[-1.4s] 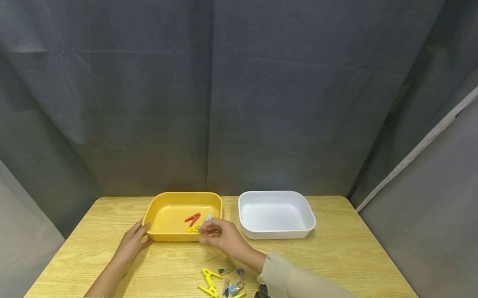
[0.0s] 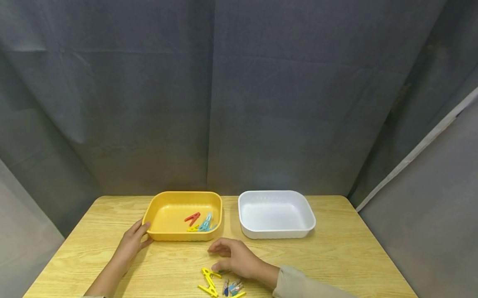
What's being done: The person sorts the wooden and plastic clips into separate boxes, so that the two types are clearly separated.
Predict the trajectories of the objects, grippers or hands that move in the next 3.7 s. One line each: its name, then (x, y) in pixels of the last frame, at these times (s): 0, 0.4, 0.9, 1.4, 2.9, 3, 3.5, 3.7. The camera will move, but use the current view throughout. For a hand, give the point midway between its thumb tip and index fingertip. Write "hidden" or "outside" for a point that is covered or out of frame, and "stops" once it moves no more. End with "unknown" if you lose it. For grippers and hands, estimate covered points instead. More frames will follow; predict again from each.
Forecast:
yellow plastic clip: (209, 274) (209, 274) (210, 269) (211, 270) (208, 251) (207, 249) (204, 238) (203, 237)
right hand: (218, 255) (219, 263) (221, 265) (223, 261) (218, 241) (218, 239) (215, 229) (214, 226)

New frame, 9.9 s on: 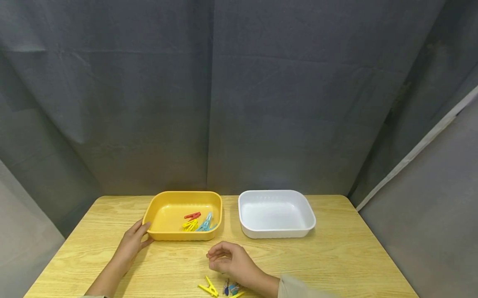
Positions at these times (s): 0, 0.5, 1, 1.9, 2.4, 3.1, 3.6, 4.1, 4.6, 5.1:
yellow plastic clip: (210, 288) (210, 288) (207, 285) (209, 284) (210, 279) (211, 272) (210, 264) (208, 253) (204, 243) (199, 234)
right hand: (217, 256) (213, 268) (211, 278) (211, 281) (211, 275) (211, 268) (210, 260) (209, 249) (207, 238) (204, 230)

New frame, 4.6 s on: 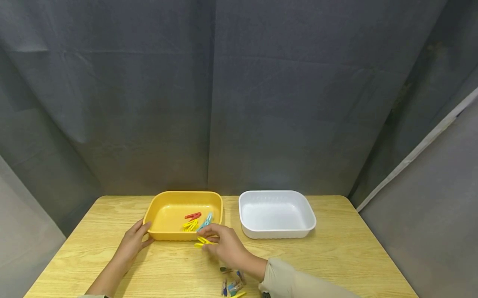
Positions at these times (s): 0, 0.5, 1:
yellow plastic clip: (205, 243) (200, 234) (195, 227)
right hand: (207, 238) (205, 230) (202, 224)

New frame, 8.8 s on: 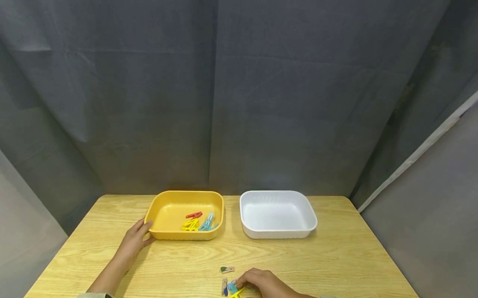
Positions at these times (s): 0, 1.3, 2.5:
yellow plastic clip: (238, 294) (236, 293) (232, 264)
right hand: (245, 292) (249, 289) (245, 260)

